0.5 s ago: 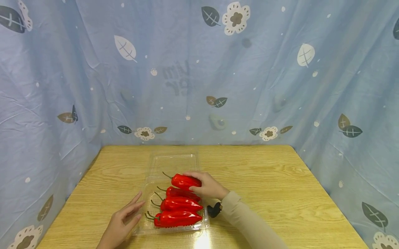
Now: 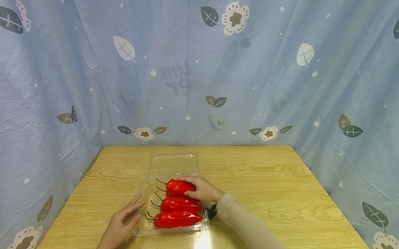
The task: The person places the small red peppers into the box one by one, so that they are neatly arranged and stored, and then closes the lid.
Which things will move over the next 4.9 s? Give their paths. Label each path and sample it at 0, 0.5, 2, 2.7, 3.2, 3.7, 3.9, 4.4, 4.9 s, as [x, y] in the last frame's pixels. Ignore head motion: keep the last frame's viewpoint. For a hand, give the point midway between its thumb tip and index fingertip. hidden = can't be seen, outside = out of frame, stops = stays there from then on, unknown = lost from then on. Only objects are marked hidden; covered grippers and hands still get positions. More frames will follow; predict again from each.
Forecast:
clear plastic box's hinged lid: [174, 166] [174, 166] [174, 166] [174, 166] [174, 166] [174, 166] [174, 165] [173, 161] [172, 157]
right hand: [181, 187] [179, 190] [187, 179] [202, 163] [202, 162] [200, 163] [200, 163] [199, 161] [200, 158]

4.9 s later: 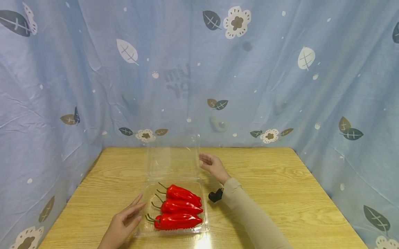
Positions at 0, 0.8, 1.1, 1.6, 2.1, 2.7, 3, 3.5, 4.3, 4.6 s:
clear plastic box's hinged lid: [173, 158] [172, 156] [171, 156] [171, 158] [170, 165] [168, 185] [169, 194] [170, 200] [172, 203] [172, 203]
left hand: [143, 212] [144, 211] [144, 211] [143, 212] [143, 212] [143, 211] [140, 208] [133, 201] [149, 213] [149, 213]
right hand: [201, 160] [201, 160] [201, 162] [203, 168] [205, 176] [207, 187] [208, 189] [205, 200] [201, 210] [201, 210]

